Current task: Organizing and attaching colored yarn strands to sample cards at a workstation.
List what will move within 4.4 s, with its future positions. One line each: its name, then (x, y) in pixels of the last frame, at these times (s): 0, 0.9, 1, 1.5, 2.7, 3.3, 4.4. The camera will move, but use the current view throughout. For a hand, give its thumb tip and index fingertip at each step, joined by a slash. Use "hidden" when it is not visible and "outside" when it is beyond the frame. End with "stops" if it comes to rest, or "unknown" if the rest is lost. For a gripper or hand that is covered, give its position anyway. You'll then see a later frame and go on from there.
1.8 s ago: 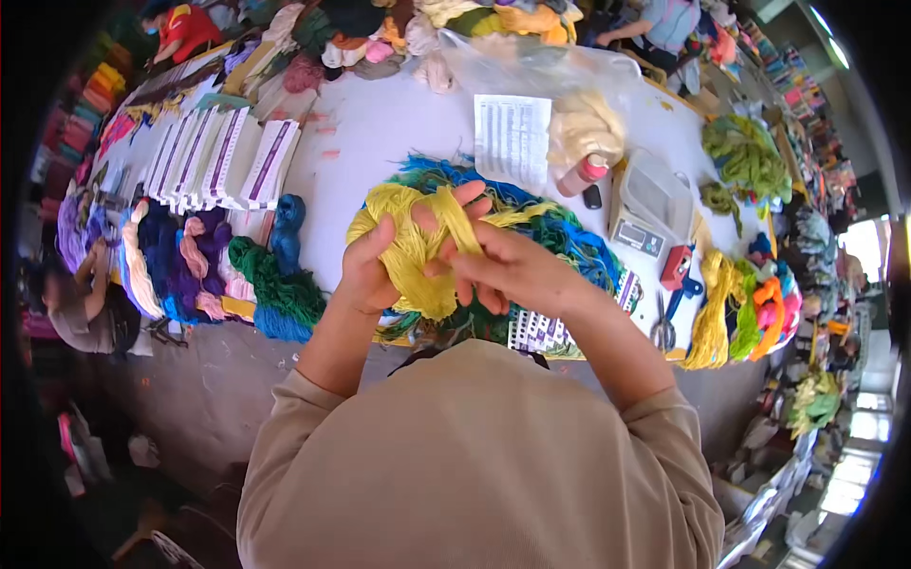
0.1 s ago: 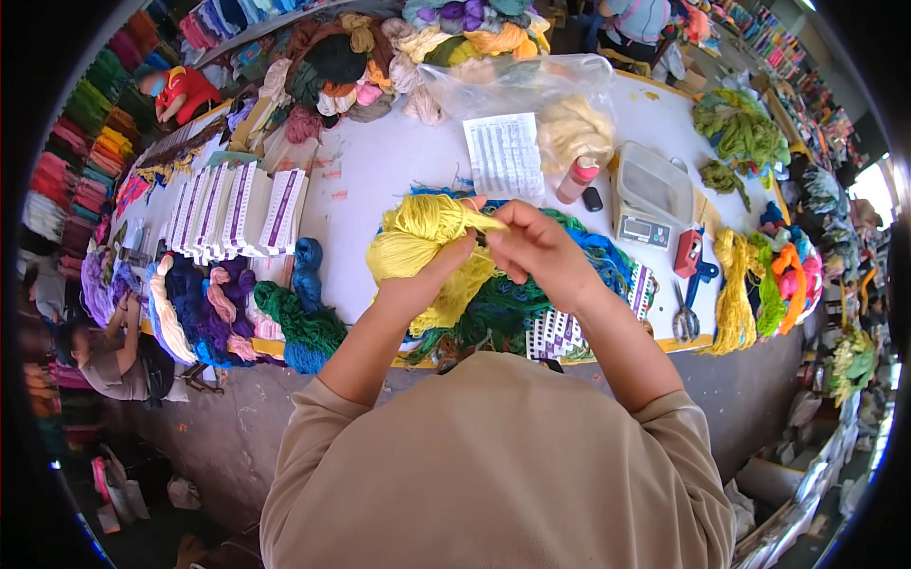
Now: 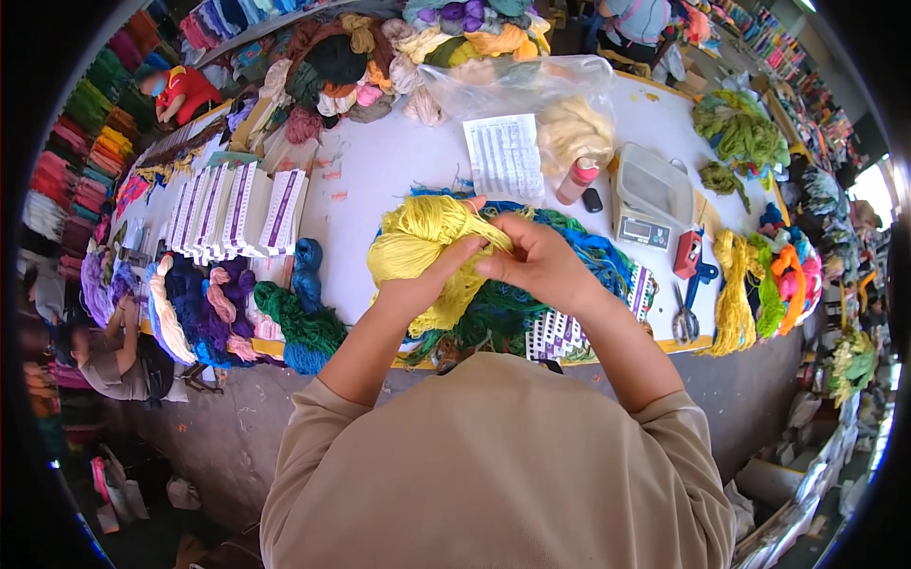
large yellow yarn skein: (424, 249) (427, 246) (429, 250) (428, 249) (443, 254) (456, 262) (443, 300)
small bunch of yellow yarn strands: hidden hidden hidden (507, 225) (661, 276) (652, 309) (636, 311)
left hand: (470, 241)/(470, 204) (454, 256)/(455, 231) (438, 238)/(458, 228) (441, 256)/(447, 223) (274, 215)/(265, 245) (319, 243)/(312, 261) (400, 313)/(400, 318)
right hand: (486, 250)/(486, 245) (500, 231)/(498, 236) (488, 242)/(488, 255) (546, 195)/(539, 208) (756, 257)/(760, 265) (770, 269)/(769, 278) (716, 299)/(708, 299)

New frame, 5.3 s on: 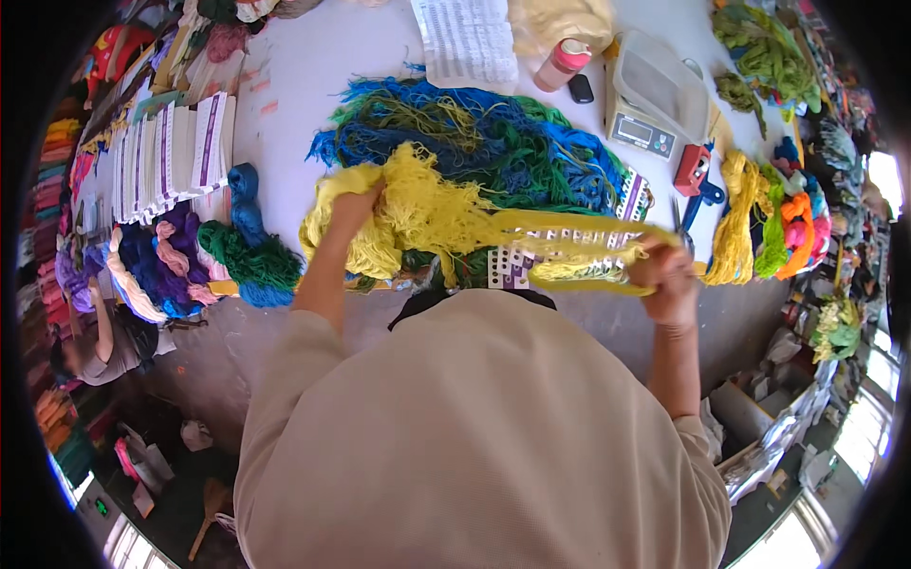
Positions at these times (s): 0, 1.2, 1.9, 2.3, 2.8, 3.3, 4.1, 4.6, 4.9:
large yellow yarn skein: (396, 213) (352, 218) (394, 221) (395, 224) (330, 223) (361, 219) (409, 209) (410, 203) (399, 208)
small bunch of yellow yarn strands: (584, 249) (684, 256) (593, 228) (600, 233) (678, 253) (803, 176) (657, 83) stops
left hand: (381, 182)/(369, 185) (199, 206)/(206, 205) (479, 238)/(475, 222) (459, 283)/(465, 264) (189, 224)/(197, 209) (283, 223)/(297, 217) (395, 235)/(403, 241) (419, 226)/(423, 233) (400, 234)/(405, 238)
right hand: (669, 257)/(641, 242) (834, 299)/(830, 289) (514, 237)/(524, 234) (553, 203)/(558, 211) (750, 264)/(751, 269) unknown

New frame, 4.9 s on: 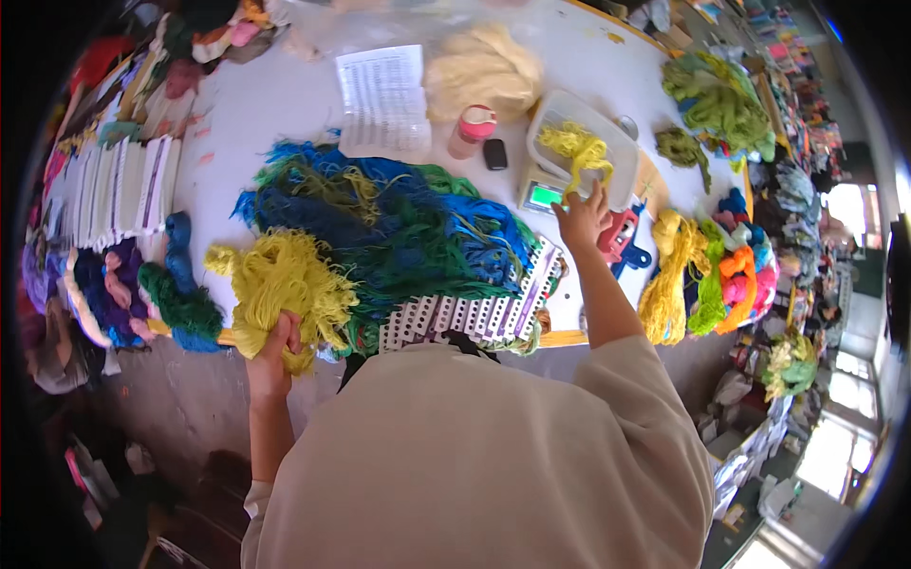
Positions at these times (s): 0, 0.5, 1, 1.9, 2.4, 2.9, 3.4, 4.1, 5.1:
large yellow yarn skein: (285, 289) (245, 322) (208, 345) (221, 355) (228, 350) (181, 361) (206, 287) (163, 370) (179, 334)
small bunch of yellow yarn strands: (576, 149) (325, 226) (265, 300) (295, 320) (308, 316) (463, 227) (589, 286) (263, 309) (306, 314)
left hand: (283, 314)/(290, 316) (277, 294)/(309, 267) (233, 325)/(248, 302) (247, 342)/(273, 326) (263, 333)/(288, 326) (127, 311)/(134, 313) (85, 275)/(85, 265) (131, 377)/(177, 287) (147, 300)/(189, 290)
right hand: (563, 206)/(571, 198) (303, 306)/(289, 290) (264, 347)/(261, 338) (283, 353)/(281, 347) (296, 346)/(292, 341) (624, 257)/(626, 266) (731, 319)/(731, 328) (224, 368)/(204, 307) (321, 382)/(318, 373)

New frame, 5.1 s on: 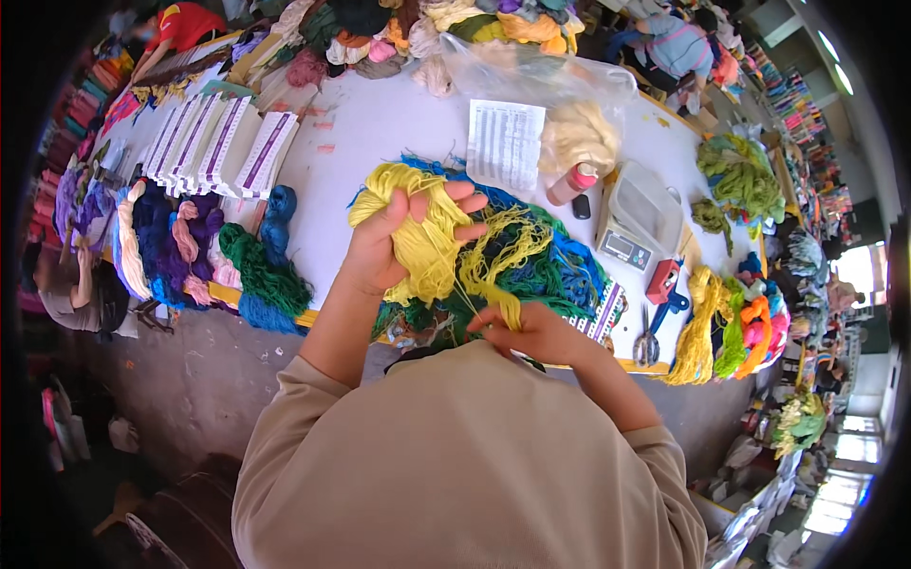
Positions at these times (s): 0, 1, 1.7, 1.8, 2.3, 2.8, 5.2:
large yellow yarn skein: (417, 230) (436, 259) (447, 257) (447, 256) (450, 254) (398, 239) (454, 237)
small bunch of yellow yarn strands: (501, 263) hidden hidden hidden hidden (596, 247) (642, 213)
left hand: (399, 186)/(457, 195) (452, 228)/(522, 202) (499, 235)/(524, 217) (510, 246)/(522, 216) (508, 255)/(512, 221) (254, 188)/(273, 201) (455, 259)/(459, 288)
right hand: (496, 326)/(486, 323) (503, 264)/(508, 245) (531, 256)/(533, 253) (530, 255)/(529, 253) (537, 250)/(535, 250) (691, 247)/(687, 253) (656, 241)/(660, 239)

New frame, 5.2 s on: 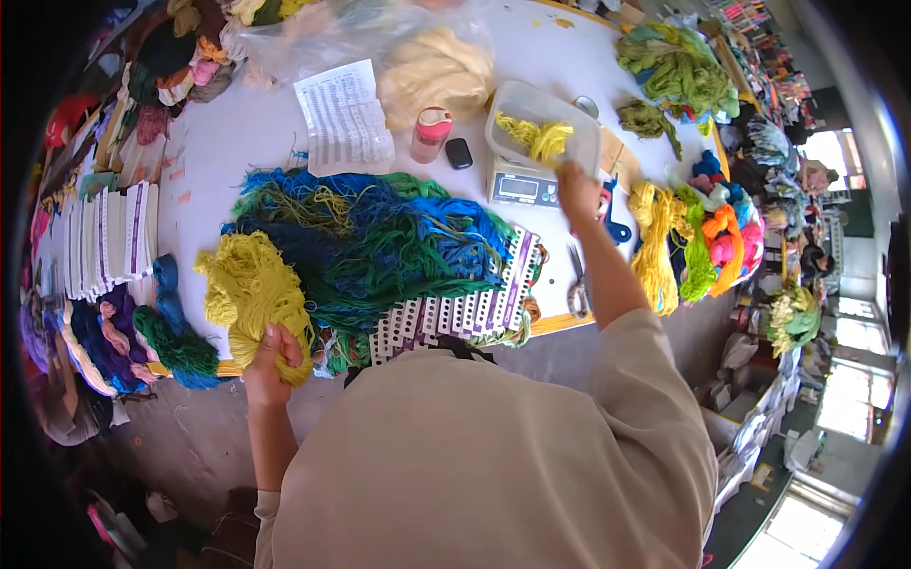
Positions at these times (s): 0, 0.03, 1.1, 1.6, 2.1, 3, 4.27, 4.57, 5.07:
large yellow yarn skein: (256, 296) (257, 294) (291, 284) (291, 288) (282, 287) (222, 326) (227, 351) (231, 345) (268, 331)
small bunch of yellow yarn strands: (538, 138) (538, 138) (538, 138) (538, 138) (538, 138) (538, 138) (346, 276) (375, 278) (494, 295)
left hand: (263, 321)/(283, 345) (268, 321)/(287, 346) (360, 264)/(383, 252) (369, 263)/(381, 249) (302, 286)/(309, 283) (146, 359)/(151, 355) (286, 382)/(291, 375) (195, 334)/(213, 327) (363, 347)/(363, 350)
right hand: (560, 172)/(565, 167) (551, 182)/(558, 173) (393, 270)/(392, 272) (387, 268)/(384, 266) (414, 272)/(415, 280) (583, 144)/(579, 143) (315, 378)/(313, 375) (500, 282)/(495, 284) (391, 324)/(391, 320)

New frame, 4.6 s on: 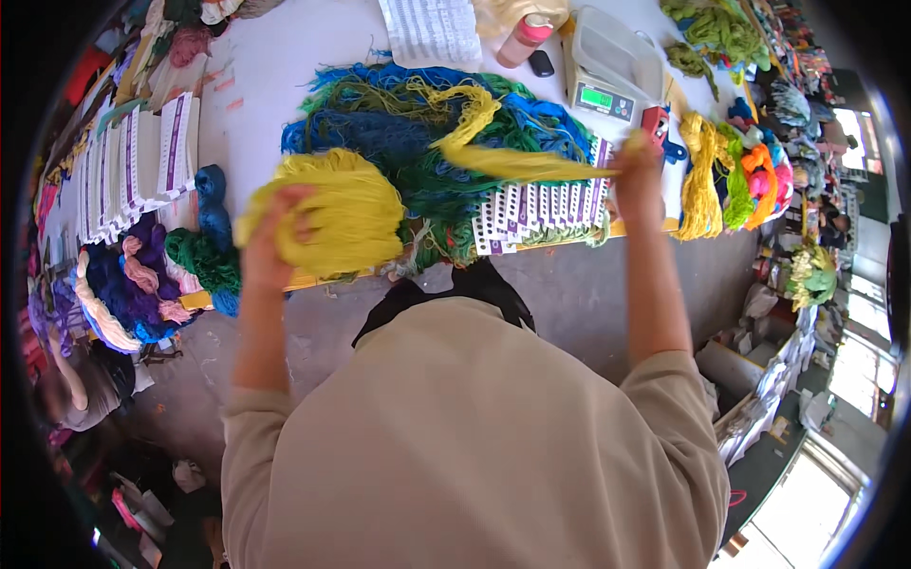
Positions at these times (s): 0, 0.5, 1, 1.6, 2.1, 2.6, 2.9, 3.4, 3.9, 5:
large yellow yarn skein: (327, 211) (351, 216) (364, 215) (353, 216) (373, 213) (370, 209) (335, 224) (359, 216) (357, 206) (365, 211)
small bunch of yellow yarn strands: (491, 154) (593, 181) (586, 181) (567, 183) (564, 184) (519, 201) (440, 216) (473, 226) (461, 231) (473, 222)
white and purple punched sample card: (487, 228) (487, 228) (490, 237) (491, 240) (492, 244) (491, 246) (480, 244) (485, 247) stops
left hand: (279, 197)/(304, 190) (461, 233)/(458, 237) (468, 220)/(468, 226) (430, 235)/(430, 235) (475, 233)/(484, 227) (448, 227)/(460, 225) (292, 239)/(294, 228) (460, 233)/(452, 226) (442, 241)/(431, 225) (473, 230)/(460, 237)
right hand: (628, 158)/(623, 159) (498, 206)/(495, 203) (480, 215)/(476, 210) (480, 218)/(472, 206) (481, 226)/(468, 208) (479, 225)/(467, 214) (479, 223)/(467, 205) (482, 230)/(477, 220) (482, 219)/(482, 218) (478, 233)/(482, 220)

